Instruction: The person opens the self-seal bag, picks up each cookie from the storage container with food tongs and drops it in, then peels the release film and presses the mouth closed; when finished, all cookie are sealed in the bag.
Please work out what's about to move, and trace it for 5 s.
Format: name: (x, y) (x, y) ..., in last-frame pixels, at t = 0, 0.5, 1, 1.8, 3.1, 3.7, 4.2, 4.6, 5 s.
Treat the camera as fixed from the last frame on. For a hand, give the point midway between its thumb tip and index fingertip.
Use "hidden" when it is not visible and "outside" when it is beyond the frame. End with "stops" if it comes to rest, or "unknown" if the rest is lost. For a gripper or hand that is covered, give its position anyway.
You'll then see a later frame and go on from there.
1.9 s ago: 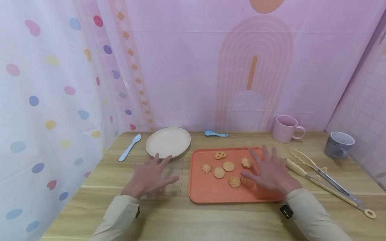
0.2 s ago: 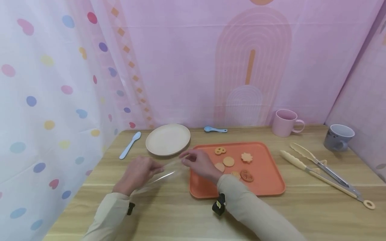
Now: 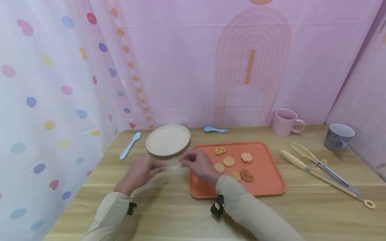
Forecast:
clear self-seal bag: (165, 172) (168, 165) (167, 164) (164, 169) stops
cream and metal food tongs: (324, 172) (324, 172) (324, 172) (324, 172) (299, 158) (285, 159) (276, 158) (257, 158) (236, 160)
pale flower-shaped cookie: (247, 157) (247, 157) (247, 157) (247, 157) (247, 157) (247, 157) (237, 157) (219, 159) (200, 165)
left hand: (158, 167) (157, 160) (156, 162) (150, 164) (150, 167) stops
right hand: (172, 161) (182, 164) (206, 155) (306, 157) (282, 156) (267, 156) (259, 155) (241, 155) (220, 158)

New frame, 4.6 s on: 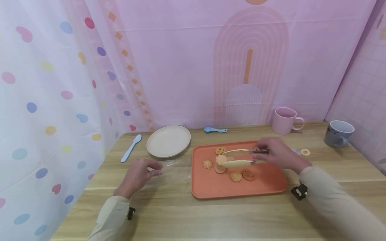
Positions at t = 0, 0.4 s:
cream and metal food tongs: (258, 157) (237, 159)
pale flower-shaped cookie: (221, 159) (201, 165)
right hand: (242, 154) (221, 158)

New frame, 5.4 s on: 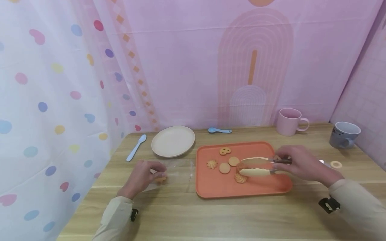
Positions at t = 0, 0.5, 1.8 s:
cream and metal food tongs: (279, 166) (241, 161) (193, 169)
dark brown oval cookie: (242, 167) (209, 164) (164, 174)
right hand: (263, 165) (226, 161) (183, 168)

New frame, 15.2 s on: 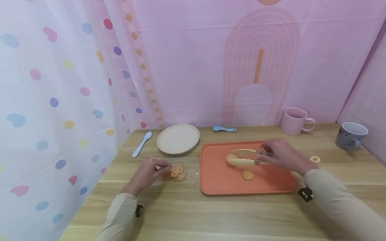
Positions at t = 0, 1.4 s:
cream and metal food tongs: (264, 157) (207, 166)
plain round cookie: (232, 159) (178, 169)
right hand: (248, 156) (195, 165)

